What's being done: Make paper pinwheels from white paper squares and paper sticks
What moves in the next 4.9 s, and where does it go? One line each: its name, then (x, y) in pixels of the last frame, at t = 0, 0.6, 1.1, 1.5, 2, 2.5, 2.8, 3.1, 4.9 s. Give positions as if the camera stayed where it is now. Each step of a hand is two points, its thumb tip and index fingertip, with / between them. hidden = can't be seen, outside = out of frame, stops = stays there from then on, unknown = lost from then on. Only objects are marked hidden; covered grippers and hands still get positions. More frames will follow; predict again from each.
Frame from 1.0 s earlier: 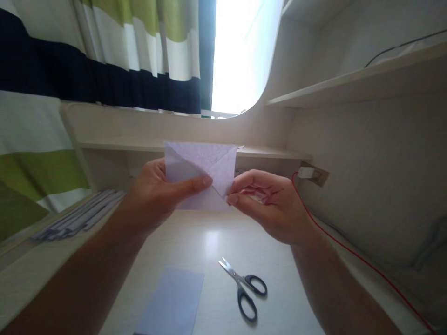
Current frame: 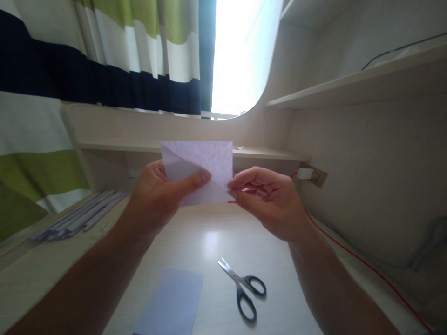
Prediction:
white creased paper square: (202, 173) (202, 173) (203, 176) (204, 176) (203, 176) (198, 174) (194, 173) (184, 167) (137, 146)
black-handled scissors: (242, 285) (242, 285) (242, 285) (242, 285) (242, 285) (242, 285) (238, 287) (235, 271) (241, 200)
left hand: (216, 175)/(207, 166) (216, 177)/(207, 167) (218, 181)/(211, 170) (218, 181)/(212, 170) (214, 180)/(209, 167) (208, 175)/(205, 168) (202, 172)/(201, 165) (193, 167)/(193, 161) (150, 148)/(149, 139)
right hand: (229, 195)/(230, 189) (231, 197)/(230, 193) (231, 195)/(233, 192) (232, 194)/(237, 194) (228, 192)/(239, 187) (228, 197)/(235, 193) (250, 295)/(252, 280) (247, 275)/(248, 269) (232, 223)/(243, 212)

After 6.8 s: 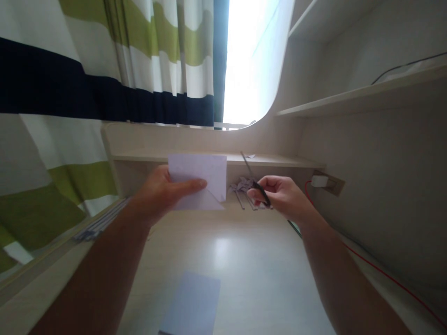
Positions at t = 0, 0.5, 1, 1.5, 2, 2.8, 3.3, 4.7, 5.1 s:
white creased paper square: (200, 182) (216, 195) (217, 177) (215, 178) (216, 178) (217, 178) (220, 179) (240, 191) (242, 172)
black-handled scissors: (255, 182) (261, 179) (259, 177) (262, 182) (262, 181) (263, 181) (265, 178) (243, 263) (243, 263)
left hand: (210, 184)/(205, 178) (221, 193)/(219, 190) (226, 181)/(222, 178) (224, 181)/(221, 180) (225, 182)/(222, 183) (225, 181)/(220, 189) (229, 183)/(224, 189) (250, 194)/(243, 194) (248, 177)/(243, 179)
right hand: (247, 196)/(257, 197) (241, 200)/(256, 189) (238, 191)/(249, 187) (238, 206)/(242, 193) (238, 207)/(242, 195) (238, 205)/(244, 193) (241, 195)/(245, 192) (268, 216)/(262, 203) (264, 190)/(261, 187)

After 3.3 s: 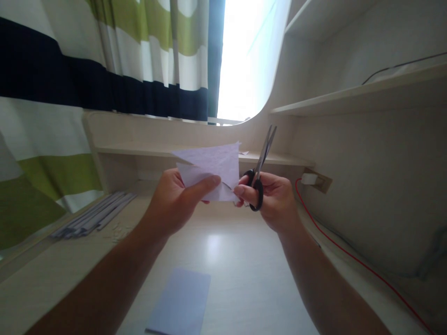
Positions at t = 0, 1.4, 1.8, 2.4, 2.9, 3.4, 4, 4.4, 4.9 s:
white creased paper square: (212, 174) (232, 187) (234, 168) (225, 170) (227, 172) (225, 173) (226, 172) (228, 174) (223, 175)
black-handled scissors: (257, 174) (234, 259) stops
left hand: (220, 179)/(215, 184) (241, 190)/(235, 190) (240, 172)/(235, 174) (229, 173)/(220, 183) (232, 173)/(224, 183) (230, 175)/(222, 185) (232, 173)/(225, 182) (231, 175)/(225, 184) (226, 175)/(218, 184)
right hand: (232, 190)/(237, 188) (259, 212)/(253, 199) (256, 186)/(253, 183) (246, 186)/(244, 183) (246, 186)/(245, 184) (242, 185)/(241, 184) (243, 184)/(244, 178) (244, 185)/(245, 180) (239, 192)/(241, 192)

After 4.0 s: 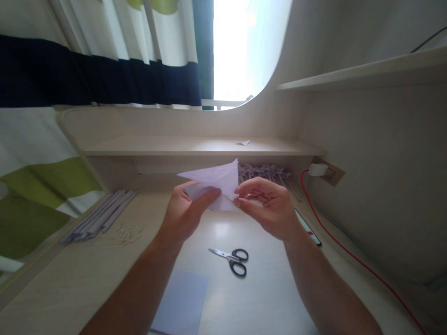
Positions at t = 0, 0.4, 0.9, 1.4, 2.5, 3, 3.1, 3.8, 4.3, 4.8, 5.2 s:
white creased paper square: (215, 187) (217, 188) (213, 188) (212, 186) (187, 176) (185, 175) (185, 175) (186, 175) (210, 195) (222, 197) (221, 192)
black-handled scissors: (233, 259) (233, 259) (233, 259) (234, 257) (240, 210) (239, 211) (238, 211) (239, 211) (257, 188) (261, 186) (262, 188)
left hand: (221, 189)/(215, 198) (222, 190)/(216, 199) (216, 188)/(207, 198) (214, 188)/(208, 194) (193, 175)/(190, 177) (193, 174)/(190, 179) (193, 175)/(190, 180) (192, 174)/(189, 177) (210, 197)/(206, 200) (217, 191)/(213, 187) (227, 193)/(225, 192)
right hand: (235, 202)/(236, 194) (236, 203)/(237, 196) (231, 208)/(234, 206) (239, 262)/(241, 256) (234, 229)/(243, 220) (235, 228)/(244, 221) (236, 226)/(244, 221) (235, 229)/(246, 223) (243, 204)/(252, 198) (239, 202)/(253, 196) (238, 197)/(250, 196)

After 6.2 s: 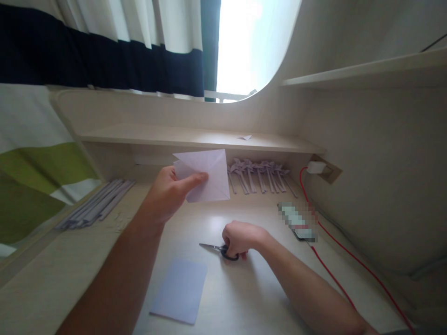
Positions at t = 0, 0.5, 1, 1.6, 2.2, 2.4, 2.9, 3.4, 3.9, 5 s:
white creased paper square: (205, 175) (207, 176) (215, 186) (218, 187) (217, 186) (215, 187) (207, 180) (190, 170) (196, 157) (174, 147)
black-handled scissors: (222, 250) (226, 254) (226, 254) (226, 254) (226, 254) (226, 254) (223, 255) (217, 247) (226, 244) (230, 190)
left hand: (210, 176)/(207, 177) (212, 178)/(209, 177) (221, 186)/(219, 187) (224, 188)/(221, 191) (221, 188)/(215, 193) (219, 188)/(214, 193) (211, 179)/(208, 178) (194, 170)/(193, 171) (199, 156)/(197, 157) (179, 144)/(177, 139)
right hand: (232, 262)/(233, 256) (233, 204)/(231, 194) (236, 211)/(233, 209) (237, 208)/(236, 204) (237, 209)/(238, 207) (234, 208)/(238, 202) (240, 269)/(236, 268) (225, 247)/(225, 240) (236, 255)/(236, 254) (220, 209)/(236, 200)

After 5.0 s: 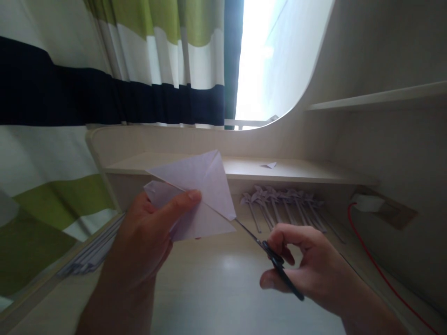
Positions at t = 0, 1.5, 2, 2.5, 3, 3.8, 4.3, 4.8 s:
white creased paper square: (197, 195) (238, 240) (244, 214) (223, 201) (220, 203) (238, 216) (241, 218) (239, 211)
black-handled scissors: (270, 251) (297, 215) (300, 210) (259, 239) (238, 290) stops
left hand: (204, 192)/(202, 182) (241, 240)/(238, 243) (247, 212)/(244, 207) (231, 202)/(228, 198) (228, 203)/(226, 200) (246, 217)/(242, 220) (250, 219)/(246, 222) (246, 214)/(242, 217)
right hand: (256, 284)/(278, 267) (268, 233)/(278, 221) (270, 222)/(281, 218) (255, 260)/(267, 254) (252, 289)/(248, 285) (262, 247)/(261, 247) (262, 247)/(264, 232) (258, 235)/(266, 223)

